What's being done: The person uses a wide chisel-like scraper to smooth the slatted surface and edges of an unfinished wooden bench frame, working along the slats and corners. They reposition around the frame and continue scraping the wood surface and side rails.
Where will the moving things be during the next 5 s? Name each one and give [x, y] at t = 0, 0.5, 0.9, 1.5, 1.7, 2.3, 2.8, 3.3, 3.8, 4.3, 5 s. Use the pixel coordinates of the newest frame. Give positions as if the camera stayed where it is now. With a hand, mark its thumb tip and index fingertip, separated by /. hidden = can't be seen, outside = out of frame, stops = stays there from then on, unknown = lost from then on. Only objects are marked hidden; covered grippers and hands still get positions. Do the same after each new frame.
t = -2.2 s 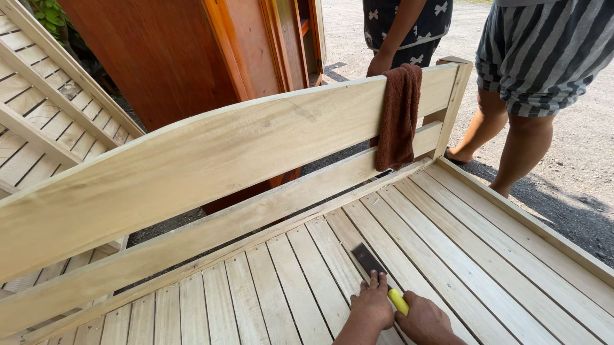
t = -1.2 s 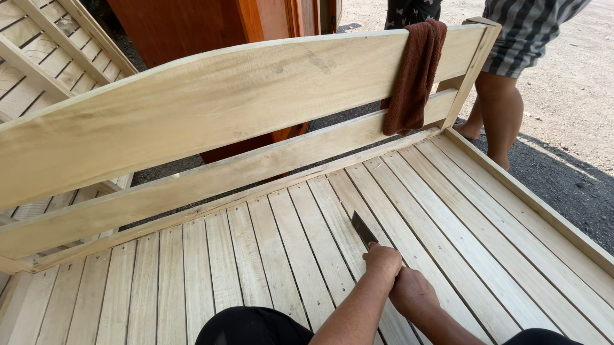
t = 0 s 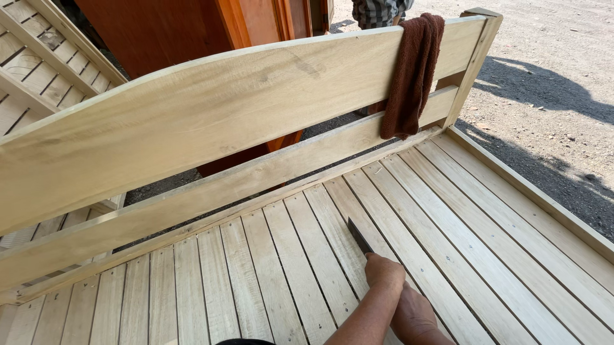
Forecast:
wide chisel scraper with yellow handle: [367, 249] [366, 248] [365, 237] [361, 223] [367, 232] [368, 235] [363, 236] [361, 233] [360, 232] [368, 235] [360, 241]
left hand: [392, 266]/[364, 258] [395, 274]/[367, 259] [393, 249]/[380, 251] [380, 210]/[384, 215] [390, 241]/[382, 236] [388, 251]/[368, 241] [386, 253]/[378, 242] [383, 250]/[366, 238] [385, 245]/[378, 243] [393, 248]/[389, 243] [375, 252]/[375, 254]
right hand: [392, 305]/[399, 297] [385, 302]/[394, 294] [391, 283]/[400, 290] [392, 238]/[394, 237] [394, 269]/[400, 272] [394, 281]/[402, 283] [385, 286]/[392, 284] [384, 280]/[389, 279] [384, 278]/[390, 277] [397, 281]/[402, 280] [387, 270]/[375, 272]

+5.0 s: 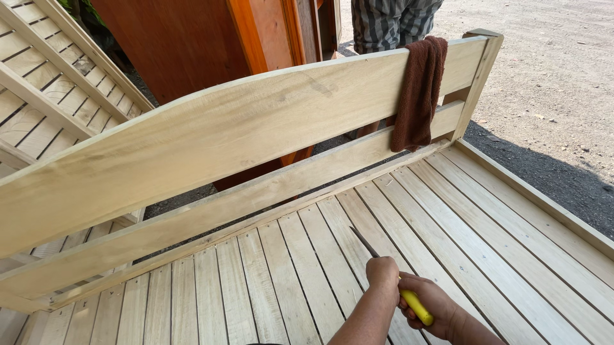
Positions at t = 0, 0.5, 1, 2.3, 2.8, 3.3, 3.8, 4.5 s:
left hand: [388, 264]/[388, 266] [402, 271]/[395, 273] [393, 265]/[389, 269] [380, 260]/[374, 258] [377, 253]/[371, 251] [388, 264]/[379, 255] [383, 258]/[374, 243] [377, 260]/[369, 249]
right hand: [401, 282]/[388, 284] [410, 284]/[400, 295] [402, 282]/[397, 298] [396, 282]/[390, 292] [394, 271]/[393, 285] [412, 282]/[405, 303] [398, 270]/[391, 289] [392, 273]/[386, 290]

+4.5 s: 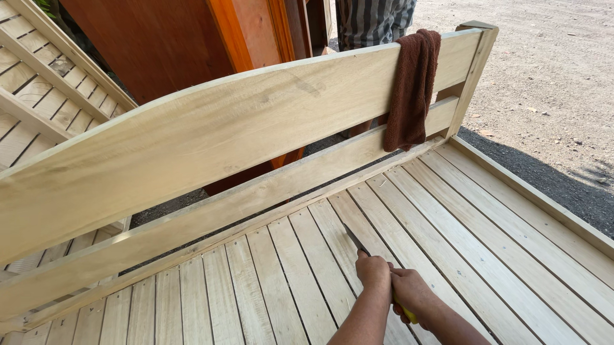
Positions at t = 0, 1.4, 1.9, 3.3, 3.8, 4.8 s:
left hand: [372, 263]/[364, 251] [364, 247]/[359, 249] [386, 268]/[370, 257] [340, 287]/[331, 265] [341, 286]/[334, 267] [343, 285]/[335, 270]
right hand: [388, 276]/[381, 293] [380, 267]/[372, 280] [402, 281]/[394, 288] [370, 277]/[374, 263] [372, 273]/[374, 258] [368, 272]/[374, 253]

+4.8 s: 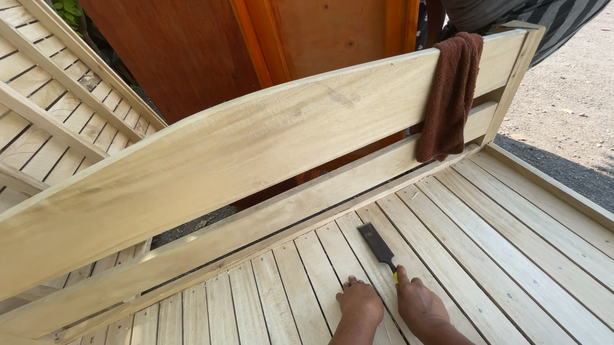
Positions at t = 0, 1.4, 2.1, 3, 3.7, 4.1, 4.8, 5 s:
wide chisel scraper with yellow handle: [384, 254] [329, 254] [241, 259] [172, 324] outside outside [108, 299] [113, 290]
left hand: [371, 301]/[361, 285] [345, 286]/[315, 252] [280, 270]/[246, 251] [228, 331]/[184, 315] outside outside [162, 317]/[123, 299] [167, 305]/[129, 284]
right hand: [398, 288]/[403, 267] [351, 285]/[351, 266] [273, 274]/[272, 260] [209, 325]/[207, 312] outside outside [145, 300]/[144, 286] [150, 292]/[151, 276]

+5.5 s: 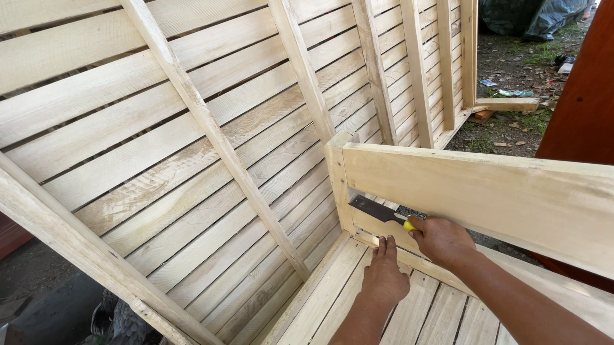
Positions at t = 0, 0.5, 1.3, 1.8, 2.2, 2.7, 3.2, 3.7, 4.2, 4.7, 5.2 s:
wide chisel scraper with yellow handle: [385, 214] [390, 213] [367, 227] [379, 223] [385, 213] [389, 210] [384, 209] [385, 211] [384, 211] [383, 206] [363, 225]
left hand: [405, 277]/[386, 234] [399, 290]/[382, 250] [392, 289]/[381, 250] [384, 289]/[370, 259] [381, 286]/[369, 257] [378, 289]/[367, 261] [378, 291]/[368, 263] [379, 290]/[367, 260] [376, 295]/[365, 265] [371, 298]/[361, 268] [344, 306]/[335, 276]
right hand: [411, 233]/[411, 222] [407, 236]/[411, 226] [389, 247]/[390, 240] [400, 247]/[402, 235] [411, 231]/[410, 220] [411, 232]/[412, 222] [405, 230]/[407, 223] [403, 231]/[406, 226] [404, 232]/[407, 225] [396, 226]/[403, 223] [384, 246]/[384, 238]

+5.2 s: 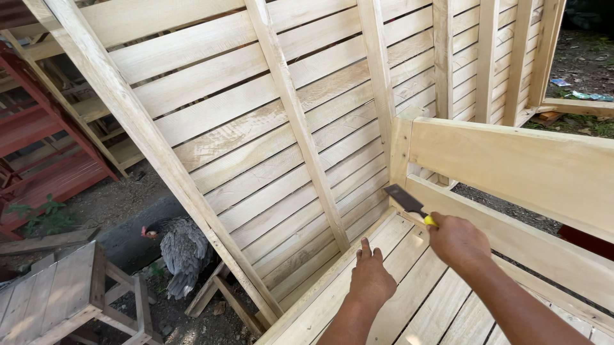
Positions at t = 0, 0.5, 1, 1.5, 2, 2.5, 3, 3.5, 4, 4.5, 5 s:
wide chisel scraper with yellow handle: [412, 204] [399, 217] [296, 246] [212, 263] [156, 297] outside outside outside hidden outside outside
left hand: [380, 277]/[374, 249] [390, 275]/[380, 243] [319, 296]/[292, 261] [270, 304]/[232, 273] [223, 322]/[179, 297] outside outside outside unknown
right hand: [431, 226]/[430, 219] [416, 232]/[419, 230] [322, 263]/[323, 254] [247, 271]/[250, 255] [197, 301]/[202, 285] outside outside outside outside outside outside

